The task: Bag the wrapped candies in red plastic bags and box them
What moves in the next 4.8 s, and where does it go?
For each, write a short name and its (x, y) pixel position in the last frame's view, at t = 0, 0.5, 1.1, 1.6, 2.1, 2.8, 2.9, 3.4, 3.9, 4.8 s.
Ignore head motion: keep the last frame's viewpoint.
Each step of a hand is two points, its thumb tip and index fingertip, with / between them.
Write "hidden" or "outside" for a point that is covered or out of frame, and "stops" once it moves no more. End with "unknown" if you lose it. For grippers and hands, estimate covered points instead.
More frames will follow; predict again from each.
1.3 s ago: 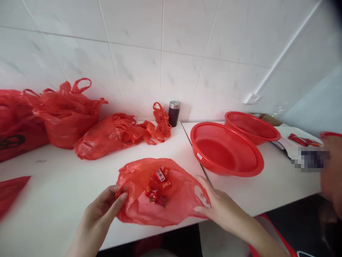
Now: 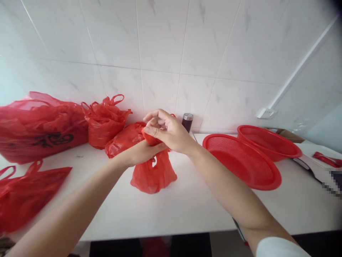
red plastic bag: (153, 173) (146, 170) (151, 167) (143, 173) (157, 175) (152, 179) (153, 182) (151, 179) (150, 181) (145, 177)
left hand: (168, 145)/(168, 147) (153, 149)/(153, 160) (138, 149)/(139, 152) (157, 159)/(159, 160) (151, 159)/(156, 152) (135, 174)/(138, 167) (145, 173)/(146, 169) (142, 170)/(142, 177) (141, 172)/(138, 182) (132, 177)/(132, 169)
right hand: (148, 128)/(149, 123) (160, 155)/(161, 151) (170, 173)/(169, 173) (158, 161)/(154, 150) (157, 155)/(158, 162) (169, 159)/(170, 162) (162, 165)/(165, 167) (164, 163)/(163, 165) (161, 165)/(162, 169) (182, 146)/(181, 143)

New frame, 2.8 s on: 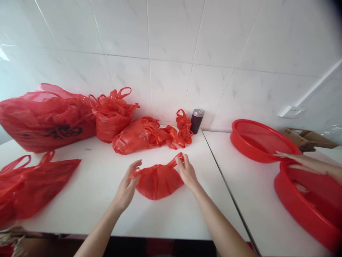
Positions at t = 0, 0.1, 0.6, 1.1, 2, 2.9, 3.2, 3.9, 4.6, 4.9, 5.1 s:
red plastic bag: (159, 181) (159, 183) (157, 179) (156, 180) (151, 179) (71, 178) stops
red plastic bag: (184, 136) (184, 136) (184, 136) (184, 136) (184, 134) (189, 140) (177, 158) (154, 170) (171, 169) (169, 189) (169, 185)
left hand: (141, 172)/(144, 164) (151, 172)/(152, 167) (148, 166)/(148, 174) (147, 169)/(144, 179) (137, 175)/(138, 166) (152, 184)/(155, 177) (168, 173)/(167, 163) (148, 174)/(151, 177) (133, 164)/(132, 159) (163, 188)/(164, 180) (151, 177)/(151, 173)
right hand: (177, 158)/(177, 161) (169, 164)/(171, 166) (170, 161)/(170, 163) (168, 163)/(169, 167) (190, 144)/(189, 140) (192, 148)/(191, 147) (186, 169)/(182, 169) (196, 165)/(195, 165) (195, 183)/(190, 184) (162, 241)/(153, 246) (191, 209)/(182, 204)

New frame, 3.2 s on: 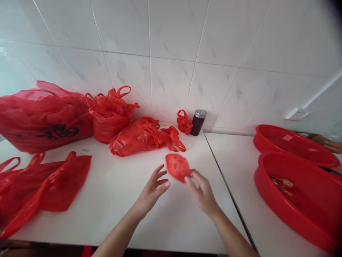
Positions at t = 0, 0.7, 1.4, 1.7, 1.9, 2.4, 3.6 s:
red plastic bag: (177, 167) (151, 180) (170, 188) (167, 207) (167, 216) (175, 188) (141, 207)
left hand: (167, 180)/(166, 168) (146, 181)/(149, 184) (130, 169)/(129, 163) (161, 197)/(163, 186) (149, 184)/(149, 179) (155, 199)/(159, 194) (138, 187)/(133, 188)
right hand: (187, 176)/(182, 175) (198, 172)/(196, 171) (197, 194)/(192, 196) outside (192, 227)/(182, 222) (201, 179)/(200, 178) (155, 231)/(150, 231)

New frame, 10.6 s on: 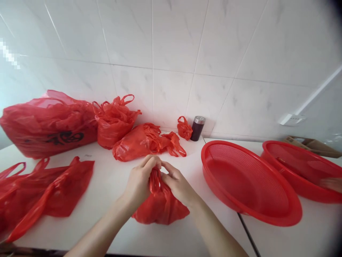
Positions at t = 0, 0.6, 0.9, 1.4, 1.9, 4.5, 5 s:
red plastic bag: (159, 203) (154, 194) (152, 193) (156, 187) (158, 191) (67, 198) (59, 196)
left hand: (148, 176)/(156, 172) (126, 184)/(132, 191) (134, 182)/(138, 186) (141, 175)/(144, 177) (142, 180)/(147, 177) (112, 190)/(109, 183) (121, 195)/(121, 187)
right hand: (160, 170)/(155, 168) (183, 169)/(183, 178) (165, 180)/(173, 180) (171, 181)/(183, 180) (164, 188)/(175, 185) unknown

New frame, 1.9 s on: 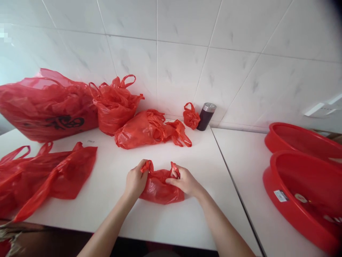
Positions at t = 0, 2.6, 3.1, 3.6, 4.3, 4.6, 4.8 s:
red plastic bag: (161, 186) (66, 186) (59, 183) stops
red plastic bag: (191, 117) (191, 117) (191, 117) (191, 117) (197, 113) (178, 169) (192, 187)
left hand: (145, 169)/(151, 167) (115, 177)/(112, 170) (124, 182)/(125, 174) (146, 180)/(149, 174) (150, 171)/(150, 166) (171, 159)/(170, 155) (166, 164)/(167, 167)

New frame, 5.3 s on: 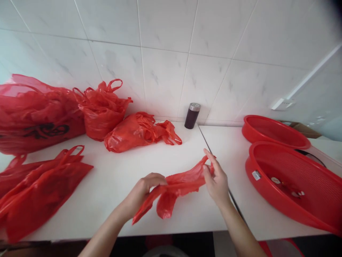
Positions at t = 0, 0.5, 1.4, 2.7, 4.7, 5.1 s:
red plastic bag: (174, 188) (188, 167) (181, 166) (205, 219) (203, 200) (202, 202)
handful of wrapped candies: (289, 188) (289, 188) (289, 188) (240, 174) (212, 188) (210, 187)
few red wrapped candies: hidden hidden hidden hidden (229, 160) (217, 161)
left hand: (165, 190)/(173, 194) (157, 186)/(161, 175) (145, 170)/(155, 163) (166, 200)/(174, 180) (181, 189)/(178, 168) (179, 188)/(173, 167)
right hand: (204, 167)/(204, 151) (224, 156)/(227, 140) (217, 166)/(206, 162) (237, 180)/(229, 166) (231, 166)/(231, 166) (228, 168)/(219, 160)

